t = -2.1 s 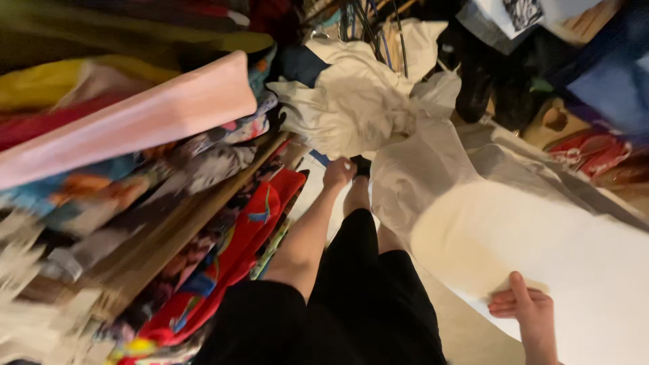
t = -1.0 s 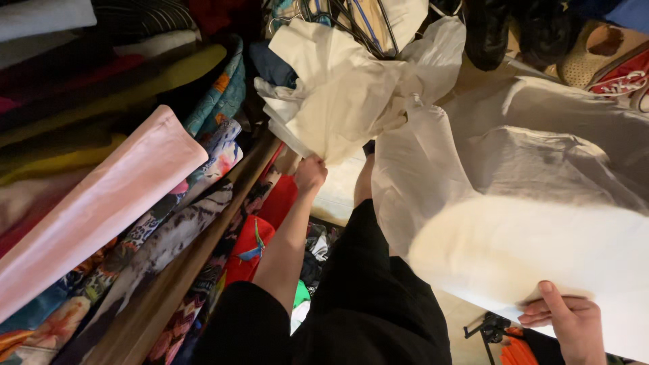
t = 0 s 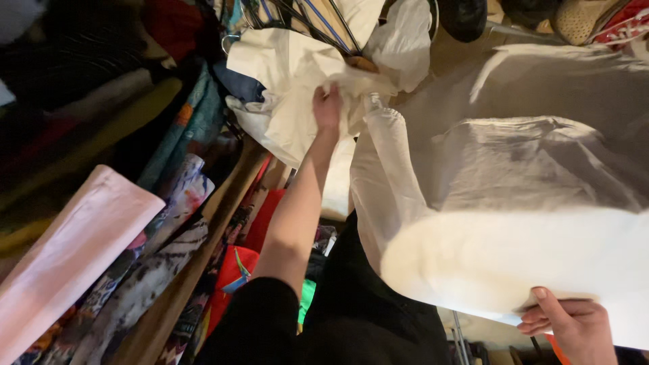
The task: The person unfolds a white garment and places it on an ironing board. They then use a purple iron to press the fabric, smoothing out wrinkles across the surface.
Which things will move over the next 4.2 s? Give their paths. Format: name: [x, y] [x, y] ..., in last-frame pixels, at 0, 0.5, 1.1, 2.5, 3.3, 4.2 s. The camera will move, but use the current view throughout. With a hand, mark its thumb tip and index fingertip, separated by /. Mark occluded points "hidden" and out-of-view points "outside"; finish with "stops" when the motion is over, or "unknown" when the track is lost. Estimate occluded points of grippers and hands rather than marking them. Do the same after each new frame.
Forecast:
white collared shirt: [304, 93] [286, 174] outside outside outside outside
left hand: [334, 83]/[335, 93] [250, 205]/[252, 208] outside outside outside outside
right hand: [533, 286]/[524, 316] [530, 297]/[516, 324] [548, 350]/[537, 340] outside outside outside

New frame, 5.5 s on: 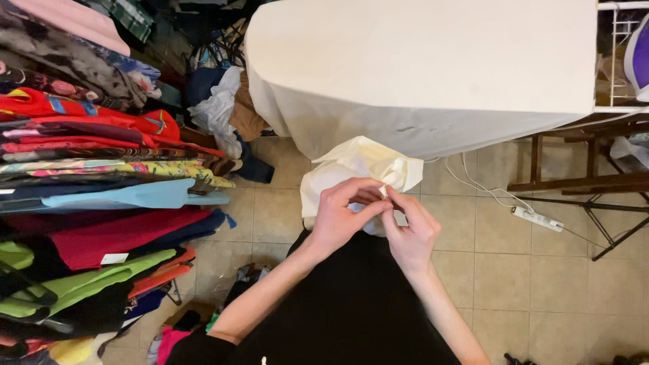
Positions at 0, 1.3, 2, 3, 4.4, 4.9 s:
white collared shirt: [361, 172] [424, 179] [370, 185] [355, 190] [383, 190] [359, 192]
left hand: [389, 203]/[382, 187] [425, 197]/[428, 200] [376, 201]/[373, 199] [368, 207]/[376, 207] [396, 206]/[407, 206] [385, 211]/[386, 199]
right hand: [388, 200]/[388, 192] [438, 197]/[438, 196] [383, 204]/[381, 203] [382, 206]/[375, 209] [415, 205]/[412, 208] [389, 200]/[385, 202]

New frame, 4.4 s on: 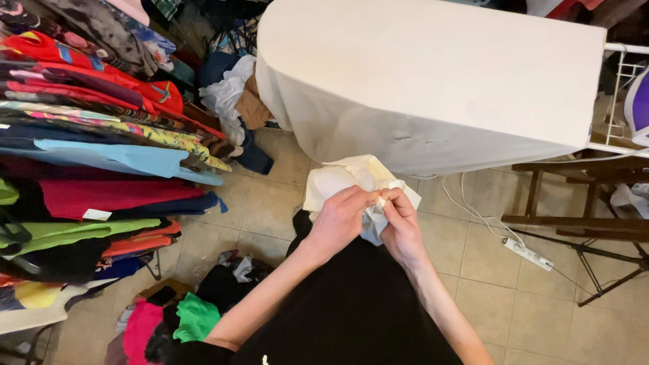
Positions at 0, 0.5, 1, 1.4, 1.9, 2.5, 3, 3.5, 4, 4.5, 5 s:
white collared shirt: [359, 182] [334, 179] [329, 173] [327, 172] [348, 175] [347, 164] [346, 174] [326, 162] [344, 168] [344, 168] [370, 180]
left hand: [368, 199]/[379, 200] [354, 199]/[357, 188] [340, 196]/[343, 183] [343, 192]/[348, 189] [337, 182]/[337, 176] [355, 177]/[352, 172] [355, 194]/[353, 185] [341, 182]/[341, 173] [351, 183]/[352, 179] [358, 189]/[358, 186] [369, 185]/[371, 185]
right hand: [388, 202]/[385, 205] [363, 194]/[359, 195] [351, 192]/[348, 195] [355, 192]/[352, 195] [369, 186]/[365, 186] [361, 201]/[384, 171] [359, 187]/[360, 183] [351, 188]/[350, 185] [358, 189]/[359, 185] [372, 185]/[370, 179] [382, 191]/[385, 185]

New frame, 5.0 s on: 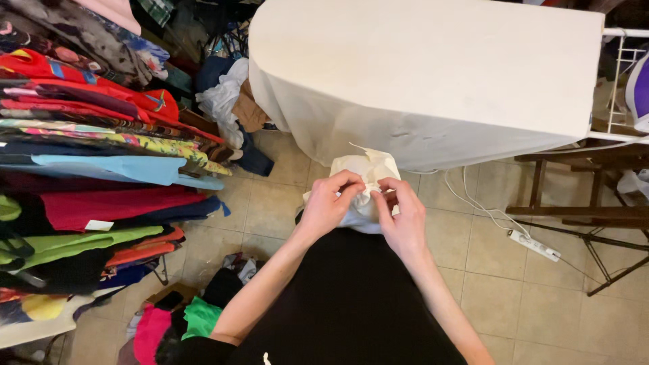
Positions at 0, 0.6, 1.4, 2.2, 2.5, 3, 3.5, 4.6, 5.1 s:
white collared shirt: [363, 180] [342, 183] [312, 177] [319, 174] [329, 175] [365, 181] [364, 184] [298, 179] [287, 174]
left hand: [362, 186]/[365, 186] [355, 191]/[355, 192] [319, 188]/[328, 191] [325, 186]/[334, 188] [338, 185]/[347, 184] [370, 194]/[378, 198] [383, 201]/[386, 196] [318, 197]/[322, 199] [302, 190]/[304, 186]
right hand: [376, 192]/[378, 185] [363, 198]/[358, 200] [336, 195]/[330, 190] [340, 188]/[334, 184] [349, 191]/[348, 187] [387, 193]/[380, 192] [386, 193]/[384, 193] [329, 191]/[326, 190] [311, 197]/[319, 189]

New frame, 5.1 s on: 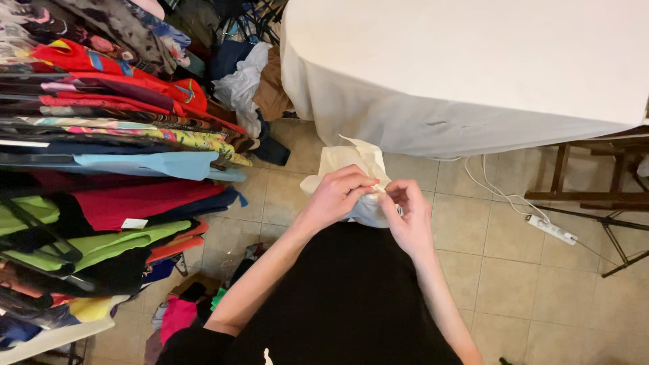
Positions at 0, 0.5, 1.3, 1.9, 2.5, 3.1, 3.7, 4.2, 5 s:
white collared shirt: [355, 172] [385, 176] [414, 182] [399, 181] [376, 178] [371, 169] [411, 173] [433, 179] [396, 179]
left hand: [375, 190]/[377, 186] [403, 188]/[411, 182] [431, 198]/[435, 200] [418, 203]/[419, 202] [363, 175]/[364, 166] [393, 176]/[381, 168] [432, 195]/[424, 194] [441, 185]/[441, 184] [402, 185]/[404, 187]
right hand: [380, 196]/[388, 188] [407, 199]/[398, 204] [433, 198]/[427, 208] [420, 201]/[414, 211] [404, 195]/[402, 201] [385, 199]/[399, 188] [432, 188]/[434, 187] [448, 191]/[449, 190] [415, 194]/[414, 195]

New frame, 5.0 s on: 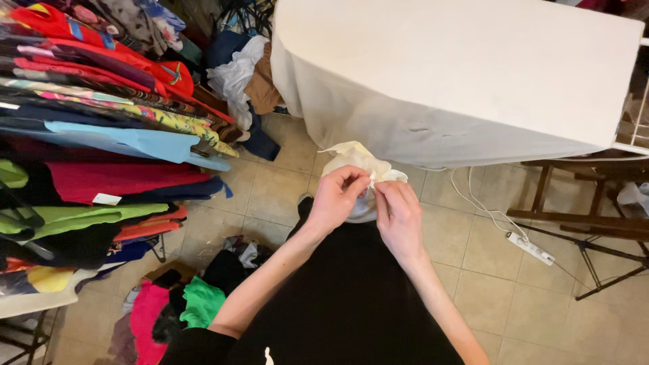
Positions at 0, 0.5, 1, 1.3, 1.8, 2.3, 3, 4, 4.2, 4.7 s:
white collared shirt: [361, 172] [338, 173] [332, 169] [343, 172] [356, 180] [390, 180] [387, 179] [357, 165] [369, 171] [383, 172]
left hand: [366, 179]/[368, 182] [348, 176]/[348, 182] [343, 182]/[350, 181] [349, 184]/[357, 188] [380, 194]/[383, 197] [415, 207]/[416, 203] [410, 197]/[407, 193] [325, 138]/[325, 139] [342, 175]/[339, 170] [376, 178]/[366, 171]
right hand: [377, 188]/[375, 189] [358, 188]/[355, 190] [352, 188]/[349, 187] [362, 194]/[359, 194] [388, 200]/[386, 198] [416, 205]/[416, 204] [414, 194]/[412, 191] [398, 183]/[395, 171] [399, 184]/[395, 170] [407, 195]/[395, 186]

